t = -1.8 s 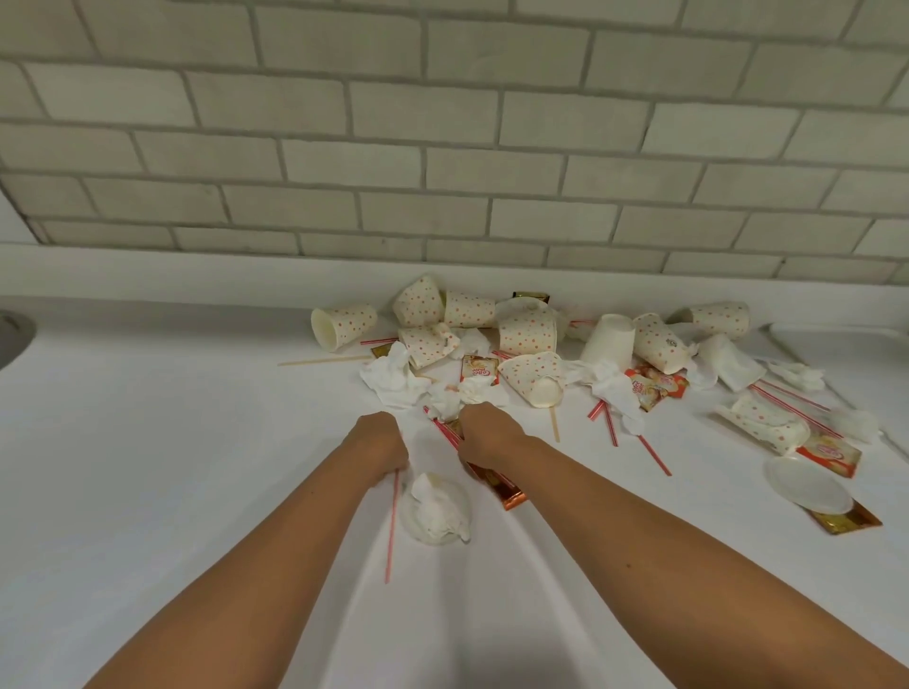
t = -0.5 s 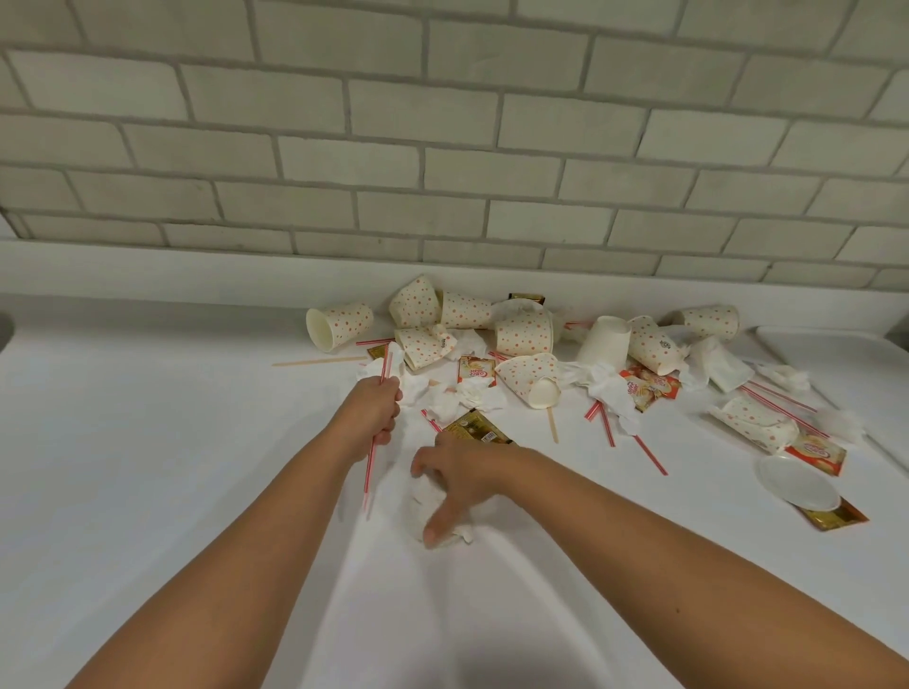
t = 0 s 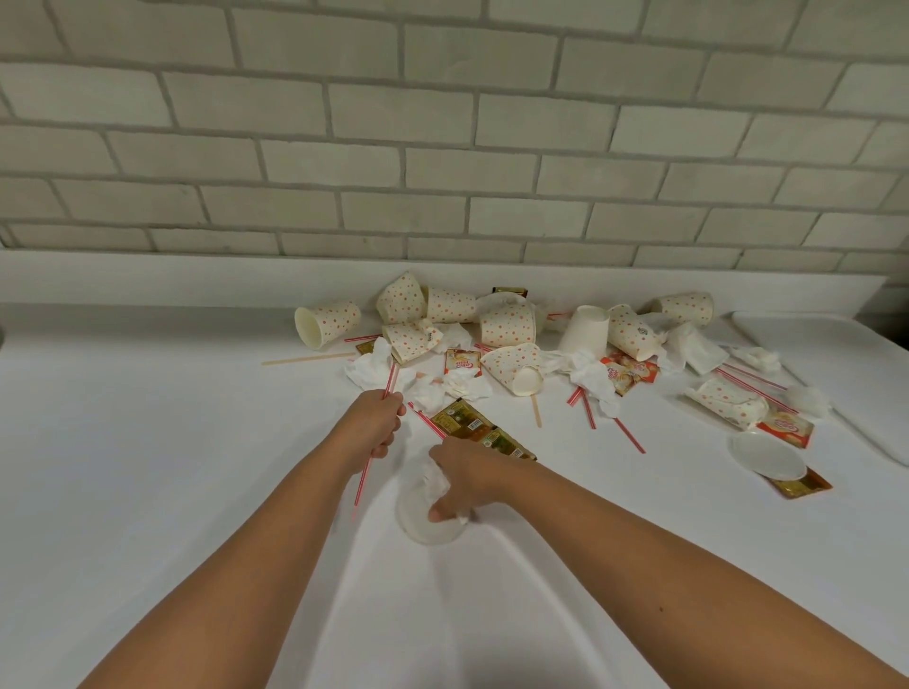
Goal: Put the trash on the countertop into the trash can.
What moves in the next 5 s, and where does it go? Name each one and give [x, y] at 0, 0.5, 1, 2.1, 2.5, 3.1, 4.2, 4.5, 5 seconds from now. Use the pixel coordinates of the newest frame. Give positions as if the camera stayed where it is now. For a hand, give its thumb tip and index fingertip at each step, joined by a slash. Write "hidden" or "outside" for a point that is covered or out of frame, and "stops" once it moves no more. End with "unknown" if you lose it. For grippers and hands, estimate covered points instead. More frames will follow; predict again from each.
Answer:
red striped straw: [375, 438] [379, 442] [374, 440] [566, 471] [908, 630] outside outside outside hidden
gold foil wrapper: [483, 430] [483, 430] [483, 430] [698, 497] outside outside outside hidden hidden
plastic lid with crumpled tissue: [430, 507] [426, 507] [464, 515] [724, 502] outside outside outside outside hidden
left hand: [395, 400]/[403, 414] [405, 407]/[412, 425] [396, 404]/[403, 423] [608, 434]/[617, 460] outside outside outside [882, 550]/[873, 547] [539, 438]/[546, 438]
right hand: [426, 511]/[433, 476] [407, 544]/[401, 461] [421, 519]/[441, 493] [682, 493]/[710, 480] outside outside outside outside [627, 494]/[642, 494]

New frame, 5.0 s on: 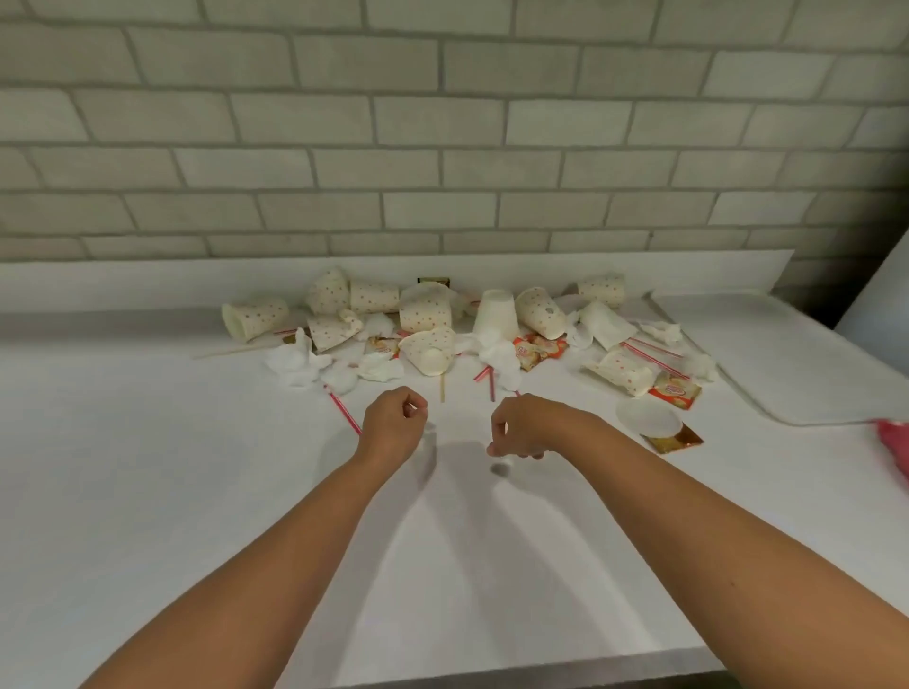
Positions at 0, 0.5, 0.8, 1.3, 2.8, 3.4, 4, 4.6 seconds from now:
large crumpled white tissue: [294, 361] [310, 357] [316, 363] [299, 362] [297, 330] [307, 324] [332, 337] [456, 392]
small crumpled white tissue: [379, 368] [379, 368] [368, 365] [349, 379] [361, 369] [341, 425] [315, 502] [495, 546]
red striped straw: [345, 412] [345, 412] [345, 412] [345, 412] [345, 412] [326, 398] [323, 515] [499, 554]
left hand: [417, 405]/[425, 405] [297, 362]/[300, 342] [313, 366]/[308, 343] [285, 361]/[291, 344] [282, 313]/[291, 314] [290, 311]/[301, 314] [313, 320]/[324, 325] [454, 387]/[456, 385]
right hand: [490, 449]/[504, 449] [376, 390]/[386, 392] [356, 373]/[361, 372] [341, 380]/[337, 372] [357, 362]/[361, 358] [347, 408]/[340, 390] [331, 500]/[304, 494] [494, 556]/[466, 520]

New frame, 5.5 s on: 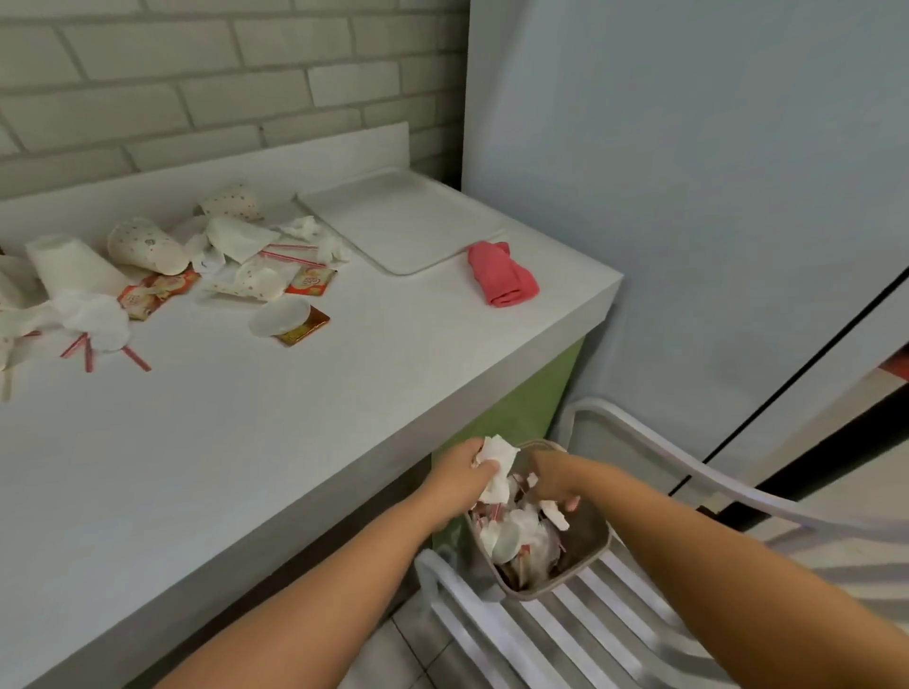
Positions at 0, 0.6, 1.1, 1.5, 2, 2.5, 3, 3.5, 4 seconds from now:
large crumpled white tissue: [496, 466] [519, 516] stops
left hand: [492, 463]/[499, 456] [521, 455]/[486, 426] [459, 385]/[474, 390] [229, 355]/[243, 346] outside outside outside outside outside
right hand: [531, 500]/[514, 477] [558, 467]/[555, 459] [494, 419]/[506, 409] [295, 356]/[304, 362] [27, 389]/[23, 397] outside outside outside outside

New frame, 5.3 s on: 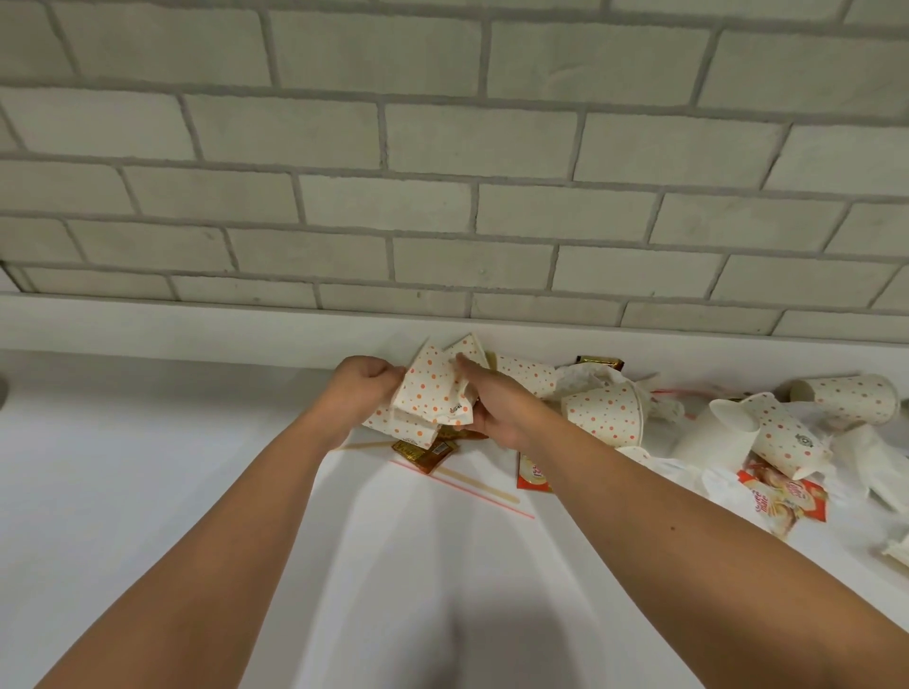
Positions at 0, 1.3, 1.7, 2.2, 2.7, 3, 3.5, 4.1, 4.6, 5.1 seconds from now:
polka-dot paper cup: [399, 420] [368, 402] [490, 402] outside outside hidden hidden hidden outside outside
crushed polka-dot paper cup: [435, 388] [383, 359] [515, 360] outside outside outside outside outside stops
gold and orange sachet: [425, 450] [431, 446] [569, 461] outside outside outside stops
left hand: [403, 367]/[405, 388] [343, 360]/[352, 382] [476, 352]/[470, 376] outside unknown
right hand: [454, 358]/[442, 373] [427, 440]/[442, 434] [572, 455]/[612, 441] outside unknown

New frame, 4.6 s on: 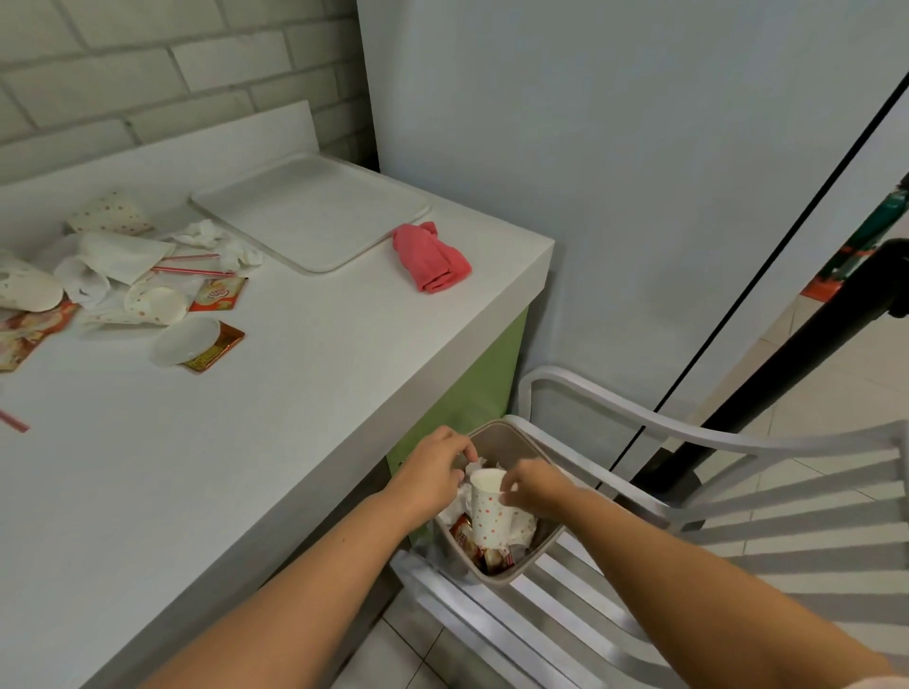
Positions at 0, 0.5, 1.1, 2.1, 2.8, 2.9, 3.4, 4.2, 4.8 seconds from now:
polka-dot paper cup: [491, 509] [496, 540] stops
left hand: [460, 466]/[474, 456] [464, 439]/[475, 433] [171, 391]/[186, 366] outside outside outside outside outside outside
right hand: [501, 497]/[502, 496] [495, 488]/[514, 496] [192, 424]/[217, 424] outside outside outside outside outside outside

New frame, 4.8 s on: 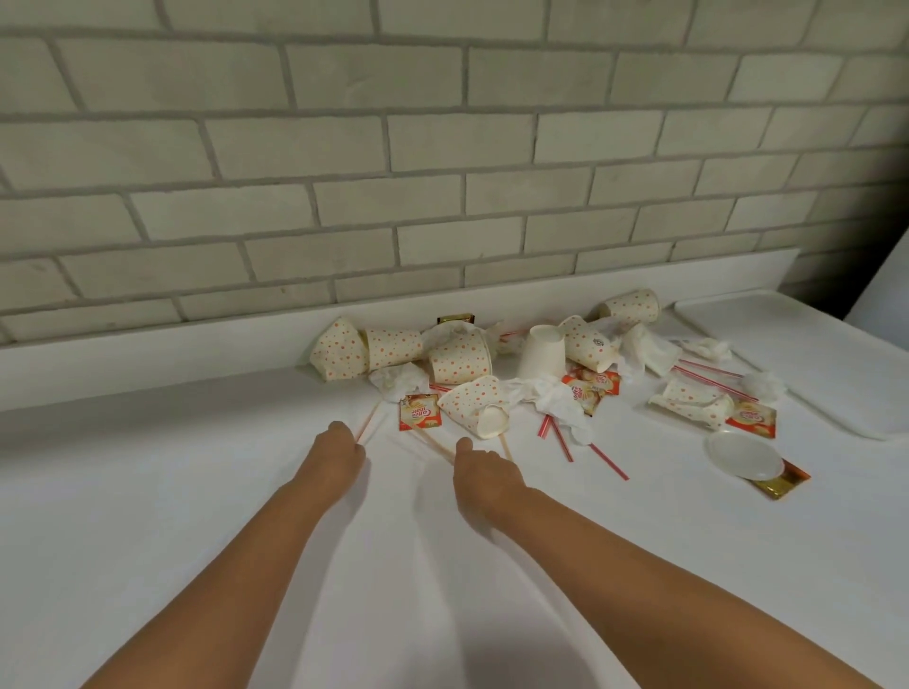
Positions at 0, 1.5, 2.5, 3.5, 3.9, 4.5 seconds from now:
wooden stirrer: [368, 423] outside hidden hidden hidden hidden
red striped straw: [362, 432] outside outside hidden hidden hidden
wooden stirrer: [438, 445] outside outside hidden hidden hidden
thin pink straw: [433, 448] outside hidden hidden hidden hidden
left hand: [351, 441]/[346, 446] outside outside [469, 426]/[475, 428] [368, 394]/[377, 398] [379, 379]/[384, 379]
right hand: [475, 477]/[466, 441] outside outside [567, 460]/[572, 469] [490, 405]/[496, 412] [484, 358]/[488, 351]

